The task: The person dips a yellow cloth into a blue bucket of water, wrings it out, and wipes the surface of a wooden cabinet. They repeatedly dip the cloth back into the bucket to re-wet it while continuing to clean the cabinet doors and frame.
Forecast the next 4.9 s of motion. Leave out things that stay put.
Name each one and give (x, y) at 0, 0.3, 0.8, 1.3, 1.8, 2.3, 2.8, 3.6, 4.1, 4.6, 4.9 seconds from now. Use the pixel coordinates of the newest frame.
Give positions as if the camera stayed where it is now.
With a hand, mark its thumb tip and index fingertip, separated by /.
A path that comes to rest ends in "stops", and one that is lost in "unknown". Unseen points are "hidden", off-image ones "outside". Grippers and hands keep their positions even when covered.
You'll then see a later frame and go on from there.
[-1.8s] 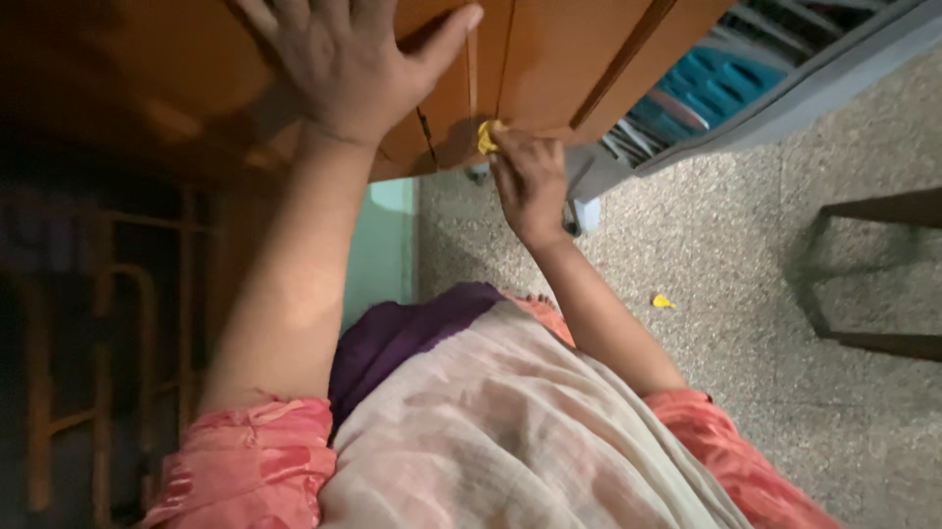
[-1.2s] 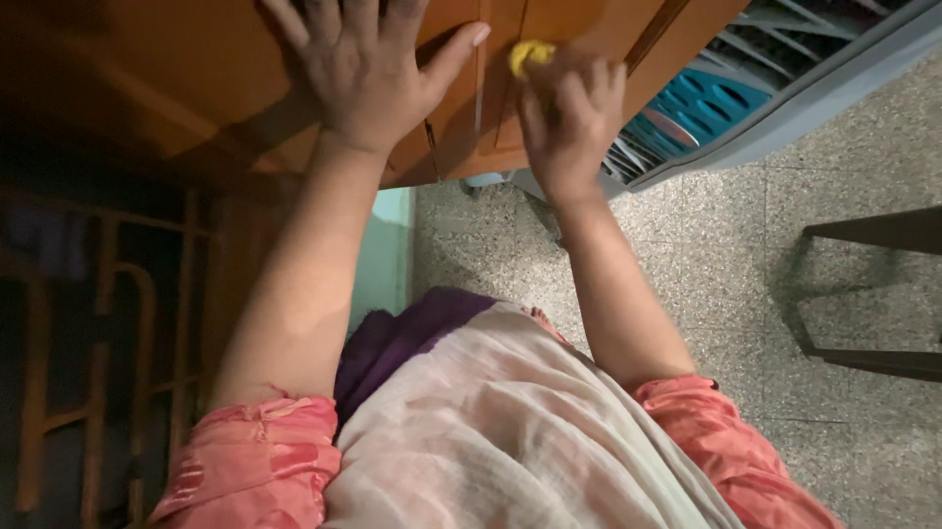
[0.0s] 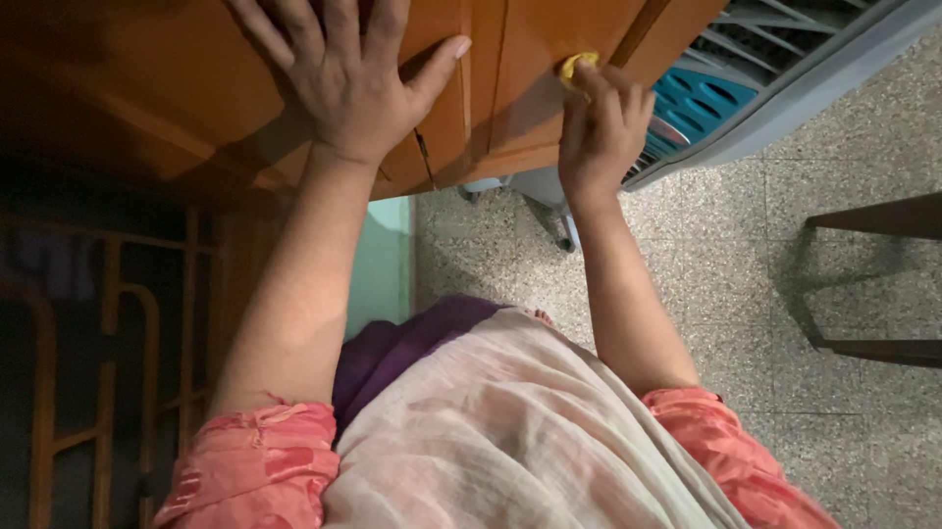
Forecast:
yellow cloth: (578, 69) (555, 17) (537, 94) (545, 87) (515, 164) (436, 152) (317, 131) outside outside outside outside
left hand: (430, 58)/outside (433, 55)/outside (426, 51)/outside (438, 42)/outside (431, 51)/outside (450, 178)/(437, 111) (278, 88)/(285, 83) outside outside outside outside
right hand: (577, 83)/(585, 66) (581, 26)/outside (540, 122)/(523, 101) (544, 101)/(529, 83) (526, 171)/(512, 159) (458, 155)/(466, 130) outside outside (337, 9)/outside (348, 6)/outside (353, 3)/outside

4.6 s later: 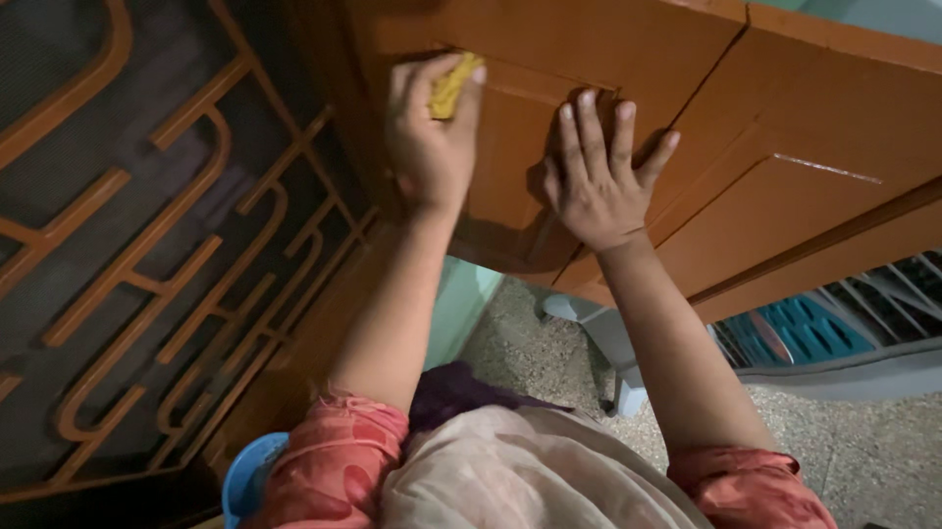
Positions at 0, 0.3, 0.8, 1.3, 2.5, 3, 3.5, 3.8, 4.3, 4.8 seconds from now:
yellow cloth: (453, 85) (443, 79) (443, 72) (446, 115) (445, 141) (448, 132) (490, 83) (552, 100) (604, 117) (573, 170)
left hand: (475, 75)/(458, 63) (473, 68)/(451, 56) (467, 60)/(449, 45) (460, 107)/(445, 100) (457, 132)/(443, 128) (459, 129)/(443, 123) (509, 67)/(487, 63) (570, 93)/(547, 85) (621, 113)/(604, 103) (586, 169)/(577, 157)
right hand: (557, 156)/(572, 110) (561, 156)/(574, 110) (564, 155)/(580, 109) (565, 155)/(581, 109) (565, 157)/(581, 113) (562, 159)/(584, 116) (563, 161)/(581, 116) (562, 167)/(582, 125) (572, 198)/(617, 158) (573, 200)/(615, 160)

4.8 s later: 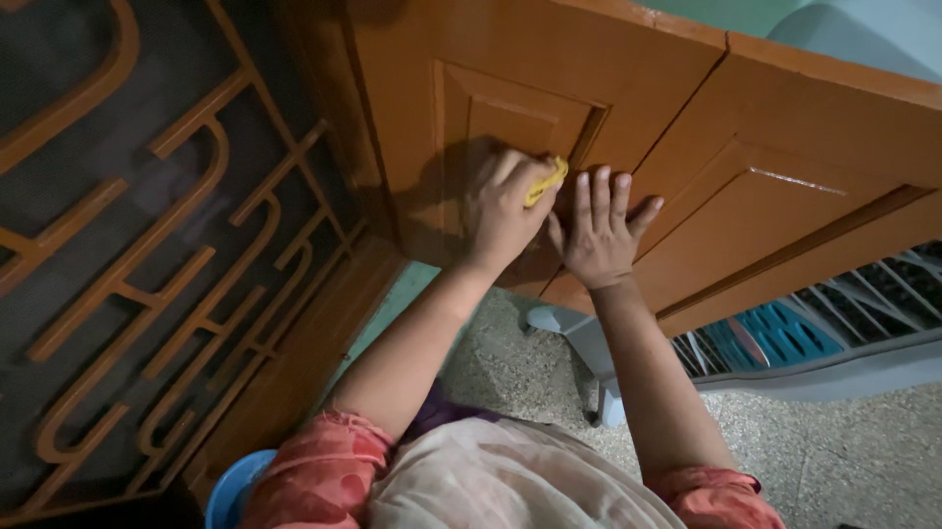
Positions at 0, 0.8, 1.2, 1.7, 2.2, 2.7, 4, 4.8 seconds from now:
yellow cloth: (546, 181) (531, 211) (539, 205) (526, 228) (505, 262) hidden (484, 291) (420, 243)
left hand: (559, 179)/(550, 169) (534, 214)/(534, 201) (541, 209)/(542, 196) (530, 232)/(525, 220) (511, 268)/(507, 256) (496, 274)/(492, 269) (489, 271)/(471, 273) (417, 217)/(412, 224)
right hand: (551, 210)/(587, 170) (549, 219)/(591, 182) (551, 223)/(591, 183) (549, 226)/(587, 185) (548, 229)/(583, 188) (547, 250)/(562, 205) (517, 334)/(511, 288) (512, 341)/(512, 291)

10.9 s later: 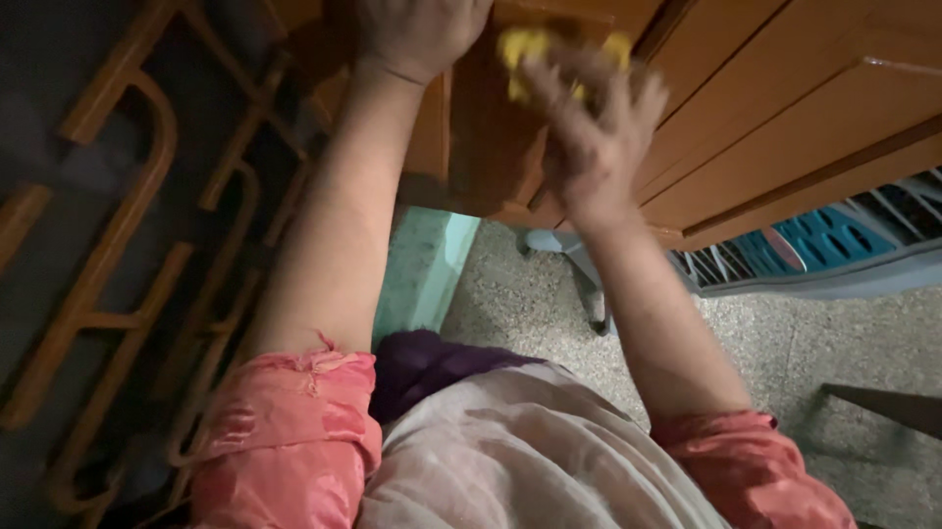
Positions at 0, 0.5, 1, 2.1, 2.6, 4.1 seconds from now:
yellow cloth: (559, 63) (501, 172) (494, 220) (405, 320) (327, 329) hidden
right hand: (568, 96)/(530, 67) (516, 209)/(489, 179) (514, 235)/(498, 212) (451, 283)/(443, 282) (377, 314)/(355, 280) (382, 321)/(375, 307)

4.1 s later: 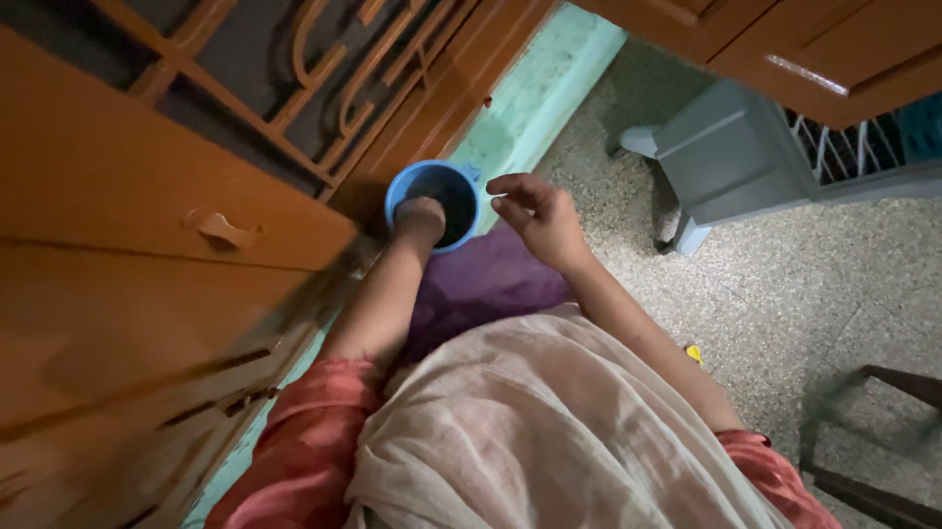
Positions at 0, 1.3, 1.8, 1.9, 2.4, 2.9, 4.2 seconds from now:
yellow cloth: hidden (441, 214) (429, 192) (440, 197) (443, 182) (420, 189) (410, 199)
left hand: (434, 212)/(436, 215) (433, 196)/(442, 181) (390, 207)/(393, 188) (398, 218)/(402, 200) (448, 207)/(444, 194) (386, 184)/(412, 163) (439, 197)/(409, 173)
right hand: (498, 204)/(493, 188) (449, 235)/(444, 167) (464, 198)/(458, 173) (467, 195)/(460, 167) (456, 191)/(449, 160) (468, 192)/(451, 167) (414, 240)/(411, 227)

